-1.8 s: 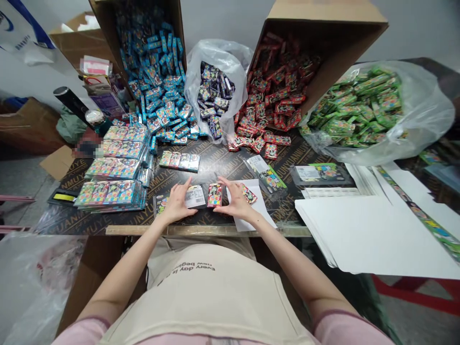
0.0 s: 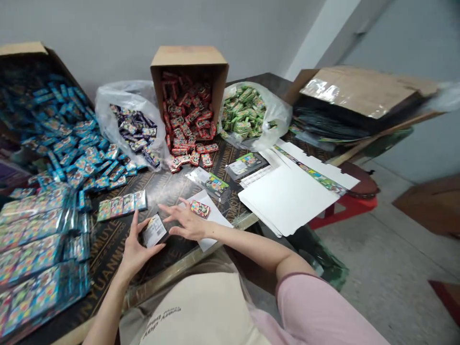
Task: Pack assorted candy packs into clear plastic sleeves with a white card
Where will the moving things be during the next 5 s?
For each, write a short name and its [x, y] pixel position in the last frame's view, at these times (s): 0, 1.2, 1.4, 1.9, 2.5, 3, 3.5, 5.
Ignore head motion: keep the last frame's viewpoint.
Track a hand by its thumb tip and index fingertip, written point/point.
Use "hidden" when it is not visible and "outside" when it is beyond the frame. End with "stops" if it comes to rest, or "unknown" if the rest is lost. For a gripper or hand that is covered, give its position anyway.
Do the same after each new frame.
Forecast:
clear plastic sleeve with printed card: [152, 233] [144, 245] [137, 250] [137, 250] [143, 243] [146, 224] [162, 239] [167, 242]
green candy pack: hidden [201, 151] [185, 157] [149, 235] [167, 221] hidden hidden hidden
green candy pack: hidden [192, 155] [174, 164] [164, 204] stops
left hand: [161, 240]/[134, 211] [163, 240]/[156, 221] [160, 217]/[154, 207] [143, 228]/[146, 225] [157, 250]/[145, 218] [154, 224]/[132, 206] [144, 222]/[150, 219] [156, 228]/[159, 231]
right hand: [169, 224]/[162, 201] [192, 155]/[191, 137] [175, 155]/[165, 148] [160, 258]/[159, 198] [169, 230]/[162, 201] [156, 208]/[167, 180] [160, 206]/[167, 191] [170, 224]/[166, 201]

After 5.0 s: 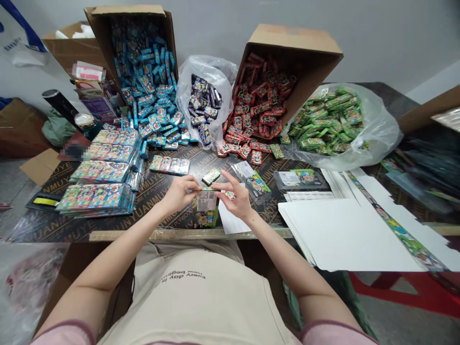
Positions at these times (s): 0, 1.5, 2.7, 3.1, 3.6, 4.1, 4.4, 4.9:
clear plastic sleeve with printed card: [207, 206] [203, 207] [190, 210] [194, 214] [202, 212] [206, 211] [207, 210] [196, 209]
left hand: [202, 190]/[203, 194] [199, 191]/[200, 188] [188, 193]/[189, 196] [194, 202]/[198, 201] [195, 202]/[198, 204] [193, 204]/[193, 203] [195, 201]/[195, 202] [204, 189]/[206, 182]
right hand: [215, 193]/[217, 173] [208, 180]/[208, 170] [198, 190]/[199, 192] [203, 206]/[198, 203] [236, 180]/[236, 176] [297, 189]/[296, 185] [264, 201]/[269, 202] [232, 185]/[235, 179]

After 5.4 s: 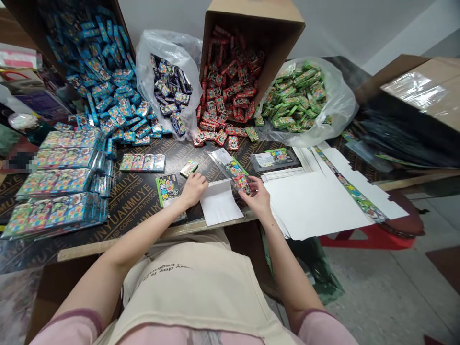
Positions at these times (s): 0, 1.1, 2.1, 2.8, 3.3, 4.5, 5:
red candy pack: [244, 185] [240, 181] [216, 199] [211, 201] stops
white sticker backing sheet: [220, 202] [209, 198] [220, 210] stops
left hand: [205, 184]/[205, 187] [197, 188]/[197, 181] [210, 188]/[211, 191] [209, 190]/[211, 191] [211, 190]/[211, 191] [200, 177]/[200, 175] [170, 174]/[171, 174]
right hand: [240, 189]/[247, 177] [238, 187]/[240, 173] [215, 204]/[212, 193] [219, 188]/[215, 191] [221, 190]/[213, 182] [245, 179]/[252, 168] [188, 168]/[197, 145]

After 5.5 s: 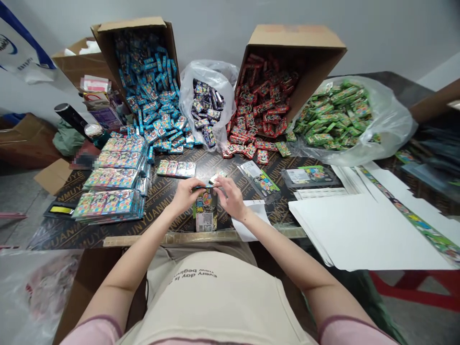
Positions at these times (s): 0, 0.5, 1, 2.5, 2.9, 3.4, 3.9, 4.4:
clear plastic sleeve with printed card: [206, 209] [204, 210] [203, 210] [201, 194] [182, 166] [180, 167] [180, 162] [188, 178]
left hand: [204, 189]/[206, 189] [200, 191]/[200, 190] [204, 191]/[200, 192] [190, 195]/[204, 184] [179, 175]/[186, 166] [179, 178]/[192, 159] [183, 172]/[190, 152] [192, 164]/[183, 159]
right hand: [217, 187]/[216, 169] [201, 186]/[197, 153] [199, 186]/[201, 155] [215, 196]/[219, 172] [242, 189]/[251, 170] [259, 187]/[269, 169] [258, 188]/[261, 168] [258, 188]/[257, 169]

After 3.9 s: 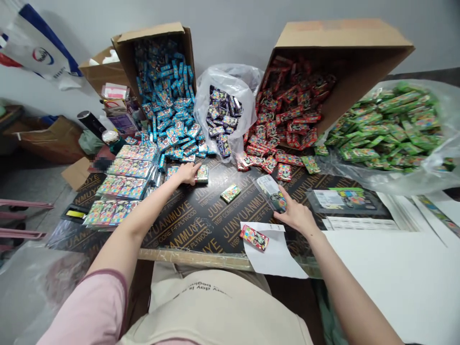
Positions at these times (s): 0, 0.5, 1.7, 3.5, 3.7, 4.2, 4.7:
clear plastic sleeve with printed card: [190, 173] [196, 194] [184, 167] stops
clear plastic sleeve with printed card: [272, 194] [271, 194] [218, 210] [199, 254] [197, 241] [200, 226] [199, 235]
left hand: [193, 183]/[201, 163] [203, 178]/[193, 171] [209, 191]/[216, 194] [208, 245]/[213, 227] [201, 228]/[206, 218] [188, 218]/[207, 218] [197, 230]/[210, 224]
right hand: [276, 210]/[281, 187] [276, 210]/[277, 187] [248, 212]/[235, 204] [202, 232]/[204, 187] [210, 214]/[233, 173] [215, 200]/[238, 174] [207, 210]/[221, 172]

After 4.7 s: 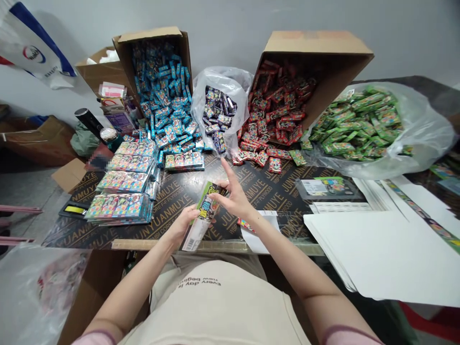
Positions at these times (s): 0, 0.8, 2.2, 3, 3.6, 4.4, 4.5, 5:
clear plastic sleeve with printed card: [203, 217] [206, 224] [199, 215] [211, 199] [215, 215] [209, 223] stops
left hand: [201, 212]/[212, 209] [210, 211]/[211, 214] [196, 203]/[198, 208] [205, 210]/[205, 201] [211, 227]/[211, 216] [203, 209]/[205, 206] [205, 208]/[205, 203] [209, 208]/[208, 208]
right hand: [210, 194]/[221, 160] [208, 199]/[206, 163] [206, 192]/[218, 161] [213, 196]/[230, 169] [219, 200]/[239, 175] [217, 204]/[227, 179] [219, 203]/[231, 177] [218, 206]/[226, 177]

